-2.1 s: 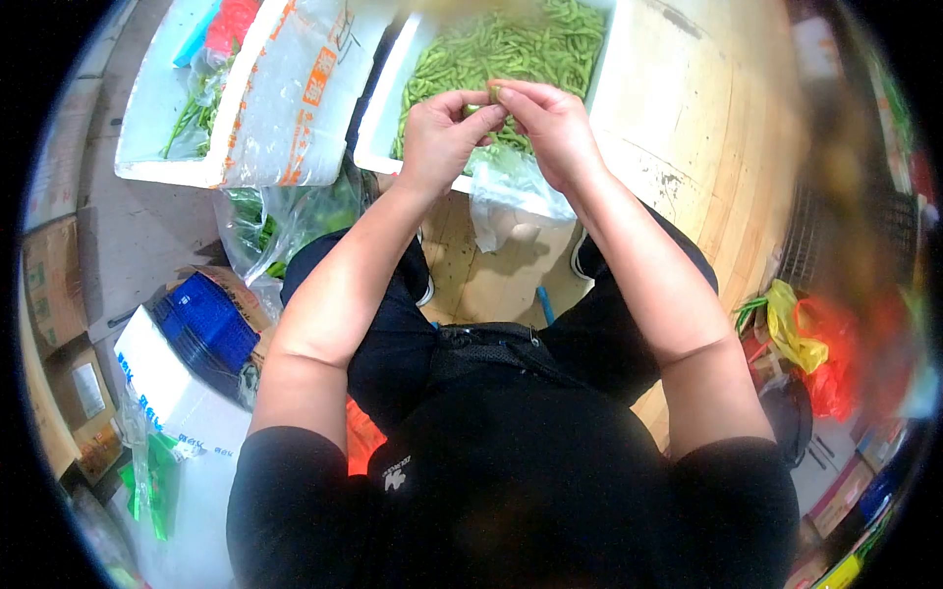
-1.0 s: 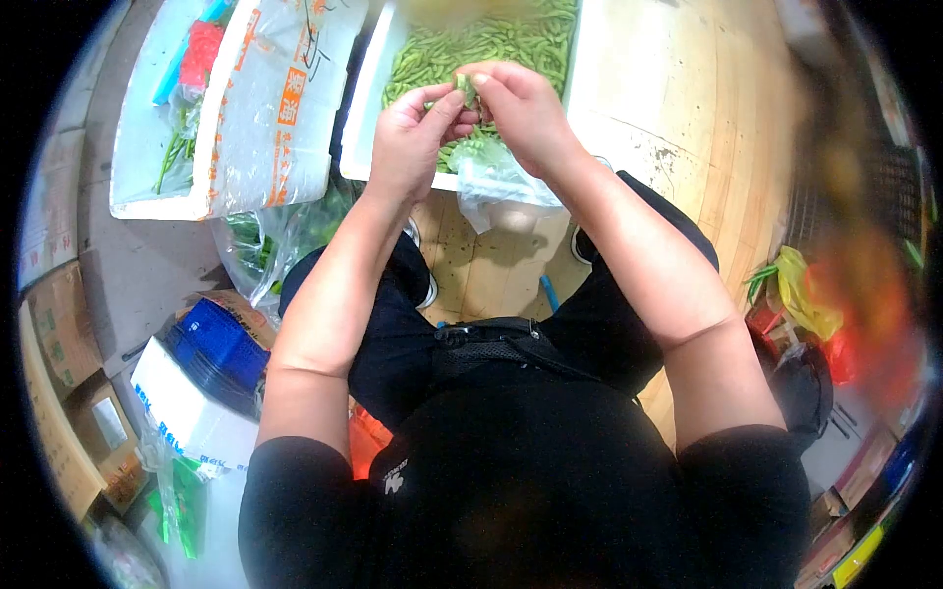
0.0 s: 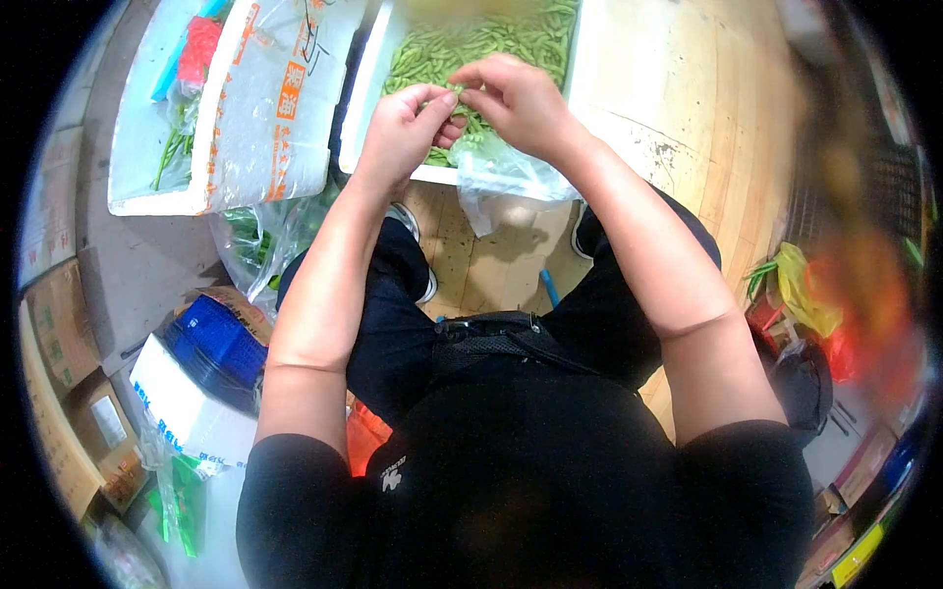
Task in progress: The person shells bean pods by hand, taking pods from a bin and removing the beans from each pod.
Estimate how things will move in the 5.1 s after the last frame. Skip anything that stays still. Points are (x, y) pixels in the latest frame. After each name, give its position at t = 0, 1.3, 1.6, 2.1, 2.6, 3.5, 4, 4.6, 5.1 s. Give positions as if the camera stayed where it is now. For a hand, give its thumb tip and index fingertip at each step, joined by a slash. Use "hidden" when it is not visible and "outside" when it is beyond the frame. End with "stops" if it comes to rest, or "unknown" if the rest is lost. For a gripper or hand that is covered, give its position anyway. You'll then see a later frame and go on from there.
green bean pod: (455, 94) (463, 105) (465, 103) (451, 95) (436, 89) hidden hidden hidden hidden
short green bean pod: hidden hidden hidden hidden hidden (392, 79) (442, 94) (448, 81) (445, 75)
handful of shelled beans: hidden hidden hidden hidden (506, 85) (522, 97) hidden hidden hidden
left hand: (453, 97)/(462, 103) (458, 107)/(457, 110) (456, 107)/(460, 108) (445, 96)/(447, 101) (424, 95)/(430, 100) (410, 80)/(399, 63) (455, 104)/(438, 95) (459, 92)/(456, 76) (447, 85)/(444, 67)
right hand: (469, 95)/(459, 77) (474, 89)/(464, 89) (482, 88)/(469, 89) (457, 104)/(443, 92) (497, 53)/(477, 51) (502, 70)/(477, 65) (451, 87)/(452, 83) (491, 66)/(492, 76) (469, 75)/(463, 69)

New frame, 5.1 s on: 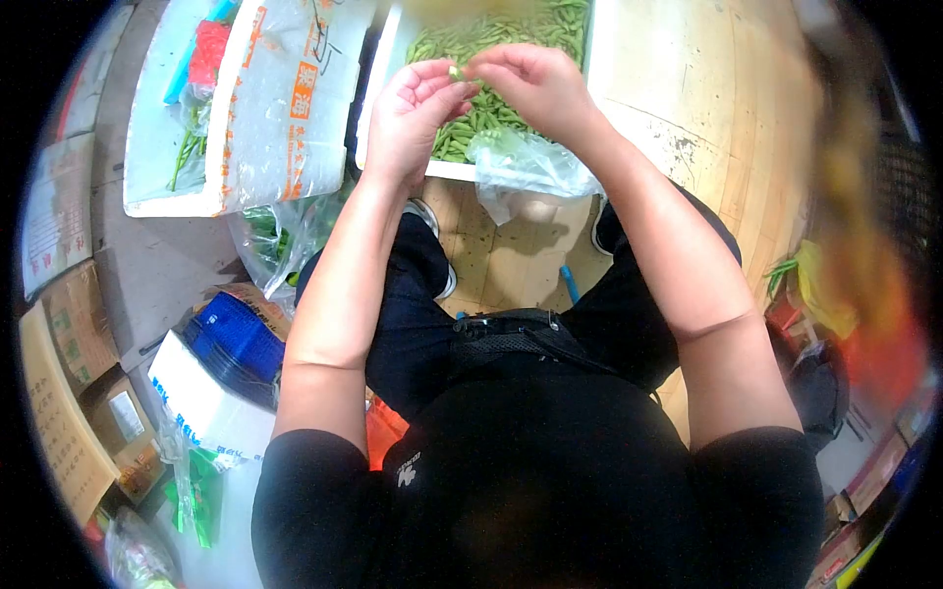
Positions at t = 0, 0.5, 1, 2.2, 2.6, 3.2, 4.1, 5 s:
short green bean pod: (457, 72) (469, 82) (469, 81) (466, 91) (458, 94) (460, 89) (470, 94) (278, 53)
left hand: (459, 83)/(456, 64) (474, 95)/(470, 79) (473, 94)/(469, 78) (455, 90)/(457, 92) (442, 85)/(451, 88) (449, 88)/(451, 90) (455, 92)/(457, 97) (261, 75)/(256, 67)
right hand: (480, 72)/(474, 66) (478, 79)/(481, 77) (478, 79)/(474, 80) (473, 99)/(468, 77) (464, 99)/(460, 75) (469, 100)/(465, 79) (473, 103)/(474, 86) (573, 22)/(572, 31)

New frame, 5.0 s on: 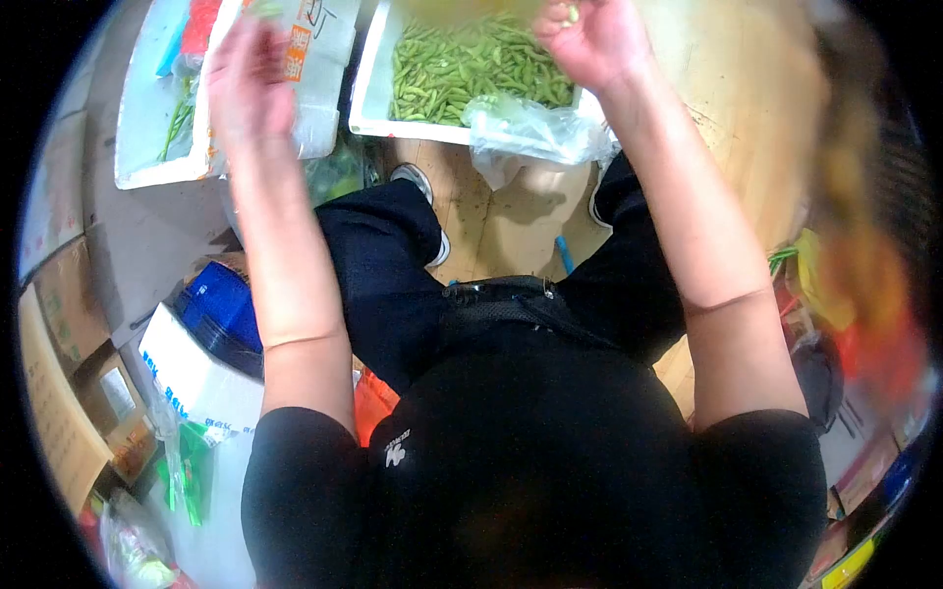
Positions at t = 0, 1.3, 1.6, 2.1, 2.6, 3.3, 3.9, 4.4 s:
green bean pod: hidden hidden hidden (457, 65) (467, 91) (481, 80) (493, 83) (474, 71)
left hand: (248, 31)/(244, 25) (451, 94)/(458, 91) (451, 71)/(453, 68) (442, 68)/(456, 68) (461, 87)/(459, 97) (474, 80)/(470, 92) (492, 89)/(485, 104) (470, 64)/(485, 64)
right hand: outside outside outside (475, 69)/(460, 46) (478, 94)/(497, 91) (499, 85)/(505, 89) (514, 83)/(516, 84) (499, 46)/(515, 43)

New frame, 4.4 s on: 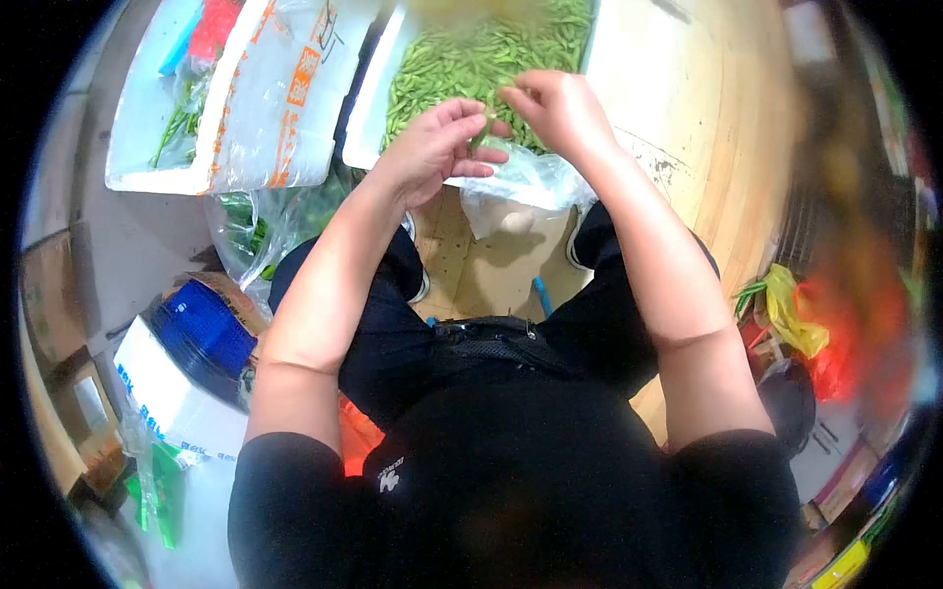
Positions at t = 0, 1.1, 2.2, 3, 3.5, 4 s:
green bean pod: (485, 122) (457, 101) (482, 89) (479, 92) (475, 97) (475, 99)
left hand: (483, 115)/(495, 115) (482, 109)/(479, 82) (467, 92)/(473, 87) (467, 99)/(473, 96) (463, 100)/(473, 102) (462, 99)/(466, 106)
right hand: (509, 99)/(523, 96) (489, 95)/(483, 95) (505, 92)/(489, 80) (485, 101)/(485, 89) (489, 97)/(481, 97) (485, 104)/(481, 92)

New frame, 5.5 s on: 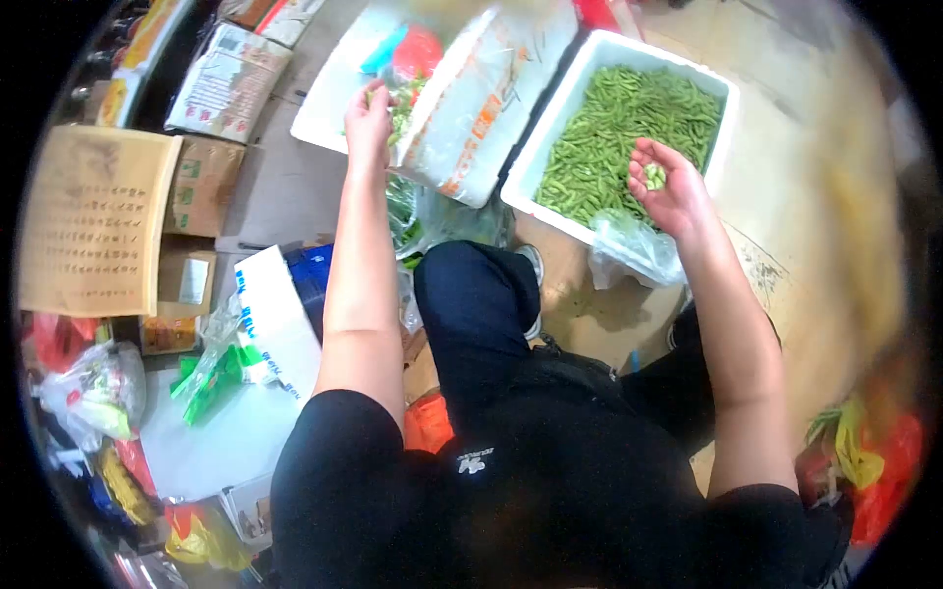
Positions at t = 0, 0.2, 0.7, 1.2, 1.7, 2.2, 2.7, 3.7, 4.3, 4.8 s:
green bean pod: hidden hidden (585, 137) (601, 154) (605, 174) (600, 161) (593, 152) (577, 132) (595, 144) (594, 148)
left hand: (385, 88)/(383, 80) (406, 100)/(410, 83) (584, 141)/(586, 133) (589, 141)/(592, 141) (603, 158)/(613, 157) (590, 149)/(601, 138) (551, 129)/(548, 126) (570, 145)/(570, 128) (596, 155)/(599, 145) (600, 163)/(603, 159)
right hand: (655, 145)/(641, 144) (655, 150)/(638, 145) (631, 146)/(620, 142) (613, 161)/(611, 154) (618, 175)/(619, 176) (655, 138)/(655, 136) (435, 81)/(445, 73) (578, 122)/(582, 129) (599, 146)/(600, 147) (601, 147)/(593, 145)

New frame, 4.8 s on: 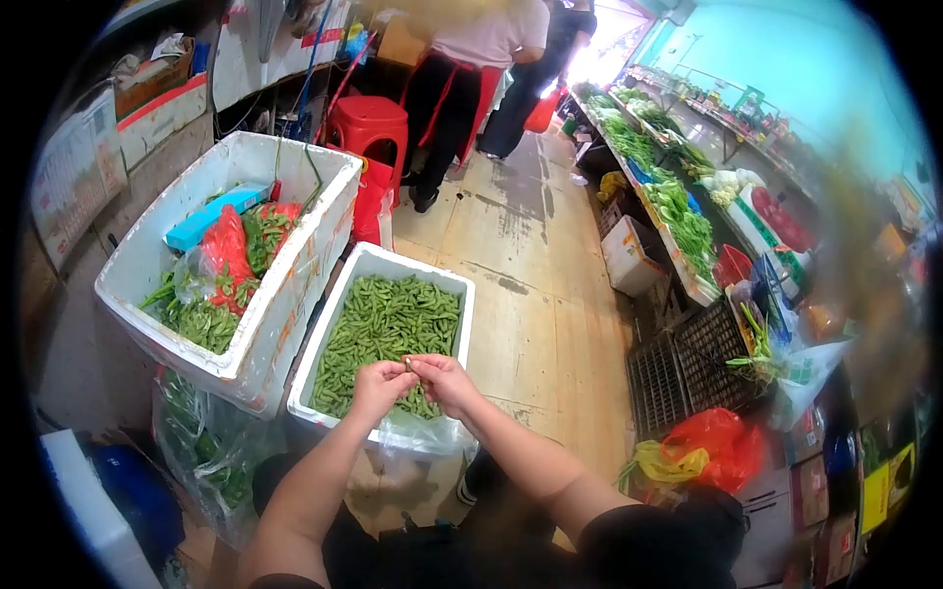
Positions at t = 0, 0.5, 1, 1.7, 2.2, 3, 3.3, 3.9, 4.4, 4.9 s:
handful of shelled beans: hidden hidden hidden hidden hidden hidden (451, 370) (474, 351) hidden hidden
left hand: (413, 375)/(412, 371) (413, 378)/(414, 376) (419, 381)/(421, 381) (420, 366)/(424, 367) (410, 373)/(410, 373) (410, 369)/(410, 372) (400, 359)/(397, 359) (251, 304)/(237, 288) unknown
right hand: (415, 363)/(405, 361) (418, 366)/(407, 365) (425, 373)/(414, 370) (430, 358)/(419, 356) (422, 366)/(414, 358) (421, 371)/(421, 362) (446, 349)/(441, 351) (477, 329)/(472, 331) unknown

